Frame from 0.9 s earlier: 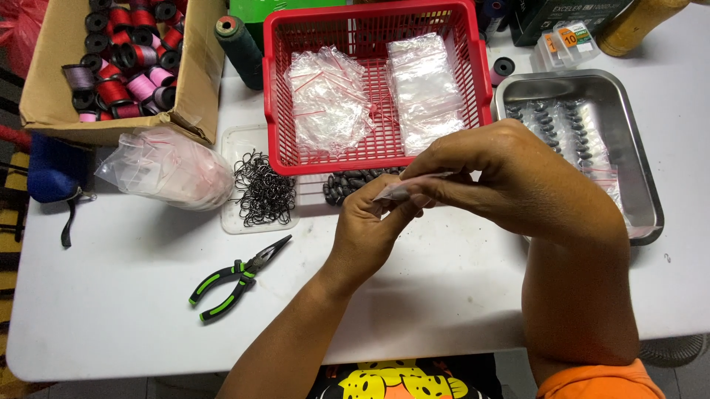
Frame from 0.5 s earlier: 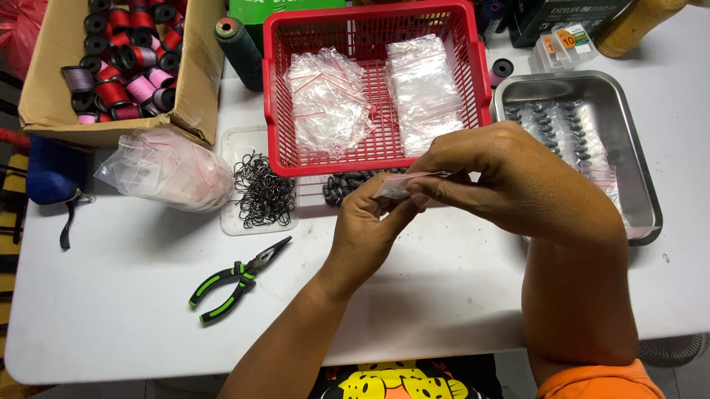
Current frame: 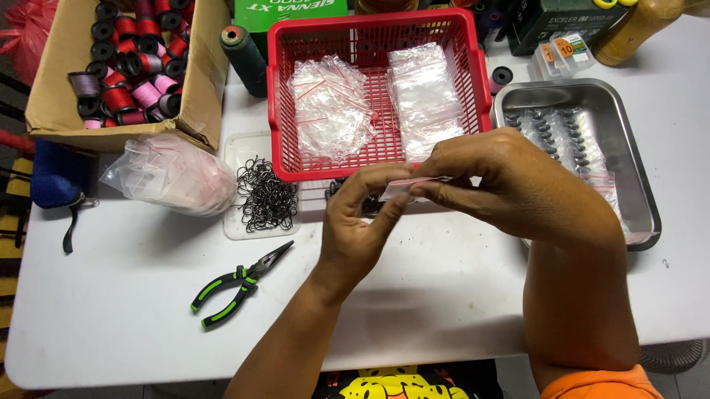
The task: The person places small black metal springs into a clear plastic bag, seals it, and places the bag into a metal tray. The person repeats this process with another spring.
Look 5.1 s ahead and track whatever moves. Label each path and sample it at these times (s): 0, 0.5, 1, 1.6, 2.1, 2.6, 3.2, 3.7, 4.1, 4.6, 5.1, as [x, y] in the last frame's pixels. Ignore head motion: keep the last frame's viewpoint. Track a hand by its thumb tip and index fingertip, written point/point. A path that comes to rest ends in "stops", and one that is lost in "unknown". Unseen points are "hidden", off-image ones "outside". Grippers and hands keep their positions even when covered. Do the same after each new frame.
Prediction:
small clear zip bag with black metal pieces: [408, 188] [391, 171] [399, 188] [409, 191] [434, 203] [448, 230] [447, 224] [548, 158] [607, 170] [607, 200] [601, 205]
left hand: [407, 195]/[409, 177] [378, 177]/[386, 170] [389, 174]/[396, 169] [401, 182]/[406, 173] [426, 200]/[432, 192] [448, 233]/[456, 230] [453, 240]/[448, 232] [469, 256]/[465, 230] [513, 324]/[512, 313] [511, 328]/[510, 327] [509, 328]/[507, 328]
right hand: [416, 192]/[417, 193] [399, 172]/[399, 174] [407, 183]/[405, 172] [409, 184]/[410, 177] [432, 203]/[420, 191] [442, 238]/[434, 227] [449, 230]/[450, 231] [545, 165]/[533, 169] [623, 169]/[591, 176] [619, 193]/[608, 202] [603, 206]/[630, 219]

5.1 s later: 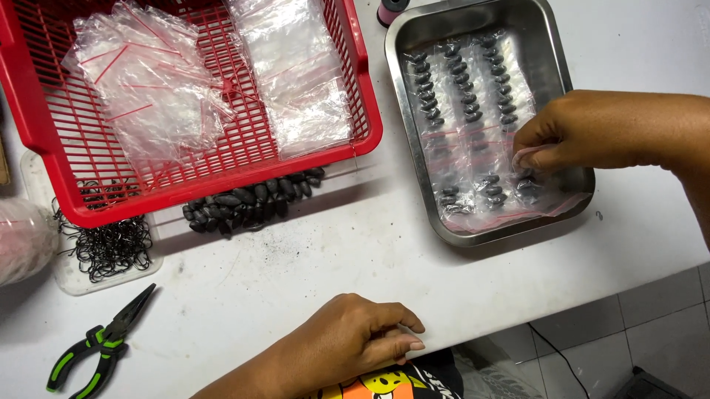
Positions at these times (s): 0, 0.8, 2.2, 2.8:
left hand: [418, 345]/[420, 335] [417, 344]/[417, 331] [415, 344]/[407, 340] [338, 305]/[348, 304]
right hand: [527, 163]/[555, 177] [540, 172]/[541, 172] [510, 207]/[501, 194] outside/[348, 398]

